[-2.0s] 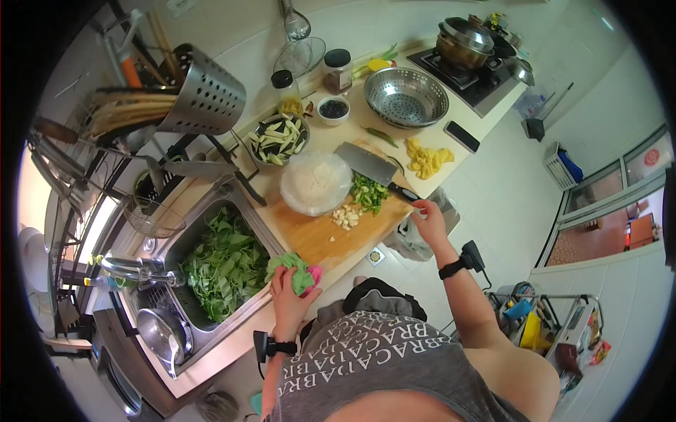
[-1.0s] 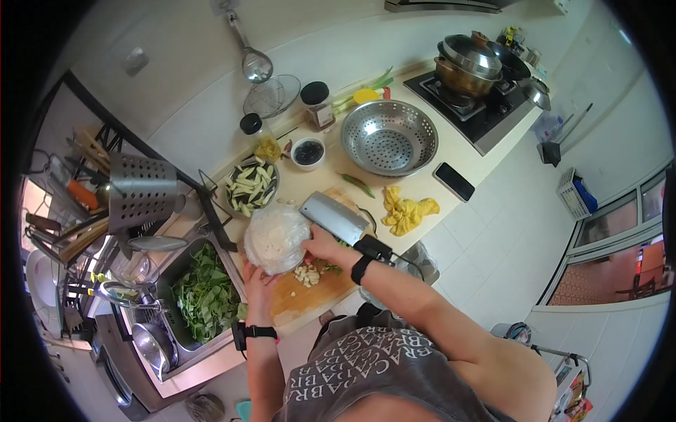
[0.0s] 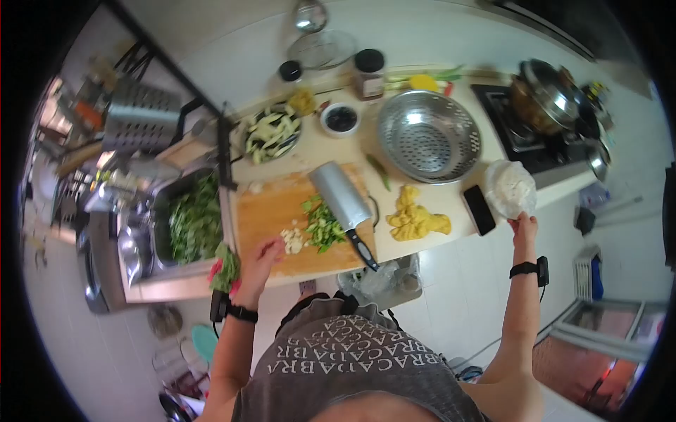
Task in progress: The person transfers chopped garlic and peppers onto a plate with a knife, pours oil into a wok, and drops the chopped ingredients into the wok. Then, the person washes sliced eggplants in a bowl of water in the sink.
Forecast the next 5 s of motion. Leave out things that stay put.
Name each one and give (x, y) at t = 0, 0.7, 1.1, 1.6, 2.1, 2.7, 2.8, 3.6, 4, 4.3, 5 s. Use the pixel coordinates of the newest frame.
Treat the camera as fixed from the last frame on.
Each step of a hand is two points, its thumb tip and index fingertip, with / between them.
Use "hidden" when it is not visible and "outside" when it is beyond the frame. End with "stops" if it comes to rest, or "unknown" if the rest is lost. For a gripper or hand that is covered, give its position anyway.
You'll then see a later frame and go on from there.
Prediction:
plastic-wrapped white bowl: (510, 190) (497, 158) stops
cleaver with black handle: (342, 203) (342, 203) (314, 207) (287, 235) (338, 232) (274, 253) (266, 262) (242, 285) (240, 279) (261, 275) (263, 274)
left hand: (276, 242)/(279, 237) (268, 245)/(264, 235) (276, 256)/(273, 244) (254, 237)/(251, 227) (70, 328)/(68, 317) (44, 235)/(44, 228) (42, 216)/(41, 210) (42, 170)/(35, 171) unknown
right hand: (520, 210)/(522, 209) (404, 243)/(407, 226) (352, 245)/(348, 218) (347, 262)/(342, 238) (380, 254)/(380, 237) (330, 278)/(338, 266) (322, 285)/(332, 276) (304, 304)/(311, 298) (303, 299)/(307, 297) (313, 300)/(324, 289) (313, 294)/(324, 286)

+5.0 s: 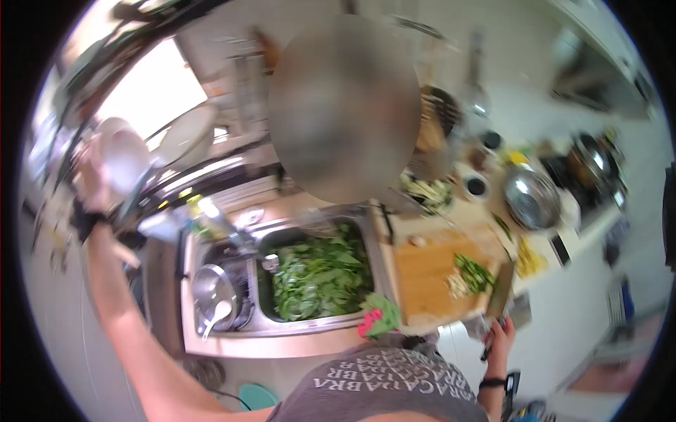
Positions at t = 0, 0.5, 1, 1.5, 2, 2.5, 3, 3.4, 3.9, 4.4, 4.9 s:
cleaver with black handle: (499, 295) (501, 296) (513, 290) (509, 285) (506, 291) (492, 293) (472, 303) (483, 308) (500, 254) (513, 269) (482, 278)
white plate with pink flowers: (86, 188) (86, 191) (110, 156) (180, 291) (479, 246) (496, 232) (497, 230) (497, 230) (497, 230) (493, 232) (484, 233)
chopped green peppers: (473, 274) (473, 274) (473, 274) (473, 274) (473, 274) (473, 274) (479, 274) (489, 276) (497, 225) (490, 230) (487, 231)
left hand: (102, 152)/(99, 134) (106, 150)/(99, 146) (100, 163)/(88, 155) (148, 325)/(125, 331) (455, 244)/(448, 236) (479, 238)/(465, 225) (494, 277)/(487, 252) (500, 278)/(495, 256) (501, 229)/(495, 212) (473, 229)/(464, 218) (467, 236)/(465, 231)
right hand: (494, 319)/(499, 312) (496, 317)/(501, 308) (511, 312)/(512, 305) (517, 306)/(515, 302) (517, 311)/(515, 309) (505, 315)/(502, 312) (483, 315)/(481, 317) (495, 318)/(493, 319) (513, 265)/(513, 270) (535, 292)/(533, 283) (512, 297)/(510, 285)

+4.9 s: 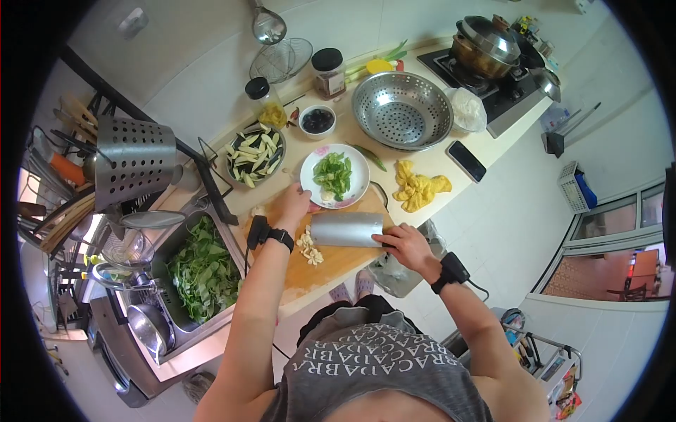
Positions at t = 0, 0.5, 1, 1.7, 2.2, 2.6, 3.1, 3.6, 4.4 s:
cleaver with black handle: (351, 229) (347, 228) (325, 232) stops
white plate with pink flowers: (335, 176) (333, 176) (374, 232) (538, 205) (511, 131) (504, 109) stops
chopped green peppers: (333, 174) (330, 174) (377, 229) (539, 203) (511, 130) (502, 108) stops
left hand: (311, 188)/(311, 181) (308, 194)/(304, 182) (337, 249)/(337, 229) (529, 214)/(523, 204) (511, 140)/(505, 135) (507, 120)/(498, 116) (515, 116)/(509, 111) stops
right hand: (390, 248)/(379, 235) (386, 246)/(373, 234) (417, 261)/(415, 251) (556, 275)/(551, 271) (578, 210)/(575, 209) (571, 168)/(567, 167) (567, 137)/(563, 135) (565, 140)/(562, 138) (557, 140)/(554, 138)

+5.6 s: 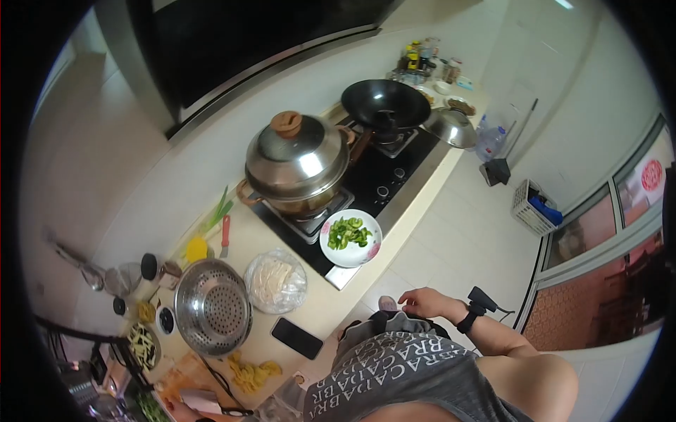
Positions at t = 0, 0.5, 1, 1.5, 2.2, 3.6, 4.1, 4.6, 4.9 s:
white plate with pink flowers: (351, 237) (351, 237) (351, 237) (351, 237) (351, 237) (406, 217) (445, 125) (476, 111) (474, 116)
chopped green peppers: (349, 233) (349, 233) (349, 233) (349, 233) (349, 233) (405, 213) (443, 124) (474, 111) (473, 116)
metal spatula with dark handle: (378, 124) (378, 124) (378, 124) (378, 124) (378, 124) (410, 110) (416, 106) stops
left hand: (165, 393)/(163, 394) (272, 303)/(267, 297) (431, 192)/(421, 179) (408, 170)/(402, 162) (414, 182)/(404, 189) (427, 232)/(409, 243) (468, 136)/(451, 139) (495, 118)/(482, 124) (493, 123)/(481, 129)
right hand: (405, 307)/(402, 301) (437, 296)/(433, 290) (520, 256)/(518, 254) (525, 194)/(522, 192) (489, 90)/(484, 90) (445, 96)/(441, 97) (462, 76)/(455, 72) (451, 61)/(453, 64) (451, 61)/(450, 65)

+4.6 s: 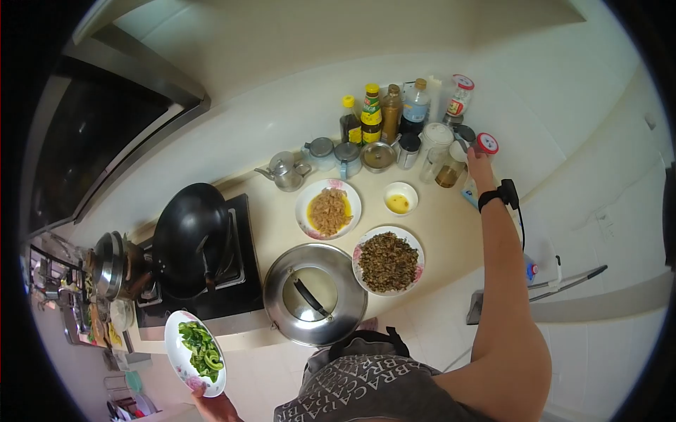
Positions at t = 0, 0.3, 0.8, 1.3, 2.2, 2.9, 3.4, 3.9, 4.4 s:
white plate with pink flowers: (195, 353) (206, 352) (200, 342) (186, 371) (190, 396) (192, 388) (186, 374) (161, 324) (155, 313)
chopped green peppers: (201, 350) (212, 349) (207, 339) (189, 369) (192, 393) (193, 385) (188, 371) (164, 320) (159, 311)
glass oil bottle: (451, 167) (451, 168) (456, 187) (298, 215) (222, 213) (223, 214) (249, 212) (444, 205) (443, 216)
left hand: (198, 385)/(188, 369) (208, 384)/(200, 368) (199, 372)/(191, 355) (189, 395)/(180, 380) (200, 416)/(194, 406) (200, 407)/(194, 398) (194, 395)/(186, 384) (162, 350)/(158, 341) (154, 337)/(152, 331)
right hand: (470, 147)/(476, 152) (468, 147)/(463, 153) (456, 153)/(459, 153) (227, 211)/(241, 196) (189, 234)/(190, 216) (188, 237)/(189, 219) (204, 201)/(217, 192) (458, 188)/(462, 185) (465, 205)/(479, 199)

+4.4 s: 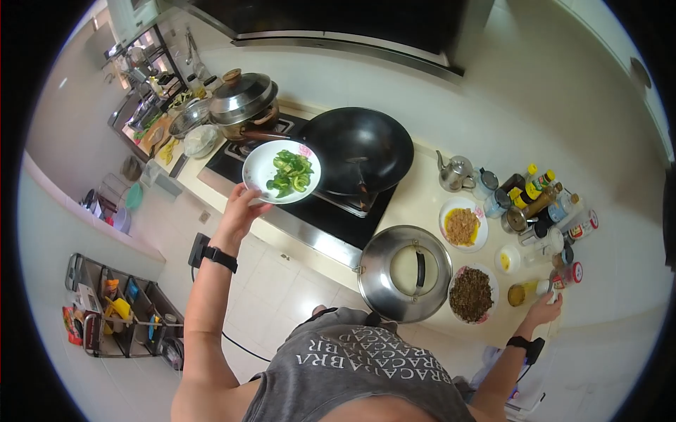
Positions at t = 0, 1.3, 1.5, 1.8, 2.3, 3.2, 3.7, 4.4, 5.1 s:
white plate with pink flowers: (281, 171) (274, 162) (255, 175) (220, 187) (169, 179) (178, 173) (237, 147) (323, 138) (313, 135)
chopped green peppers: (290, 173) (287, 163) (271, 176) (236, 187) (185, 182) (194, 179) (253, 154) (331, 150) (339, 175)
metal spatula with dark handle: (360, 179) (366, 176) (361, 174) (352, 179) (352, 179) (352, 179) (354, 177) (342, 162) (347, 172)
left hand: (257, 187)/(255, 181) (251, 175)/(252, 172) (232, 195)/(232, 188) (196, 204)/(199, 193) (152, 192)/(157, 181) (160, 182)/(167, 172) (215, 149)/(224, 142) (313, 132)/(310, 126) (303, 131)/(301, 123)
right hand: (552, 290)/(561, 293) (380, 203)/(382, 188) (371, 193)/(373, 181) (361, 196)/(368, 170) unknown

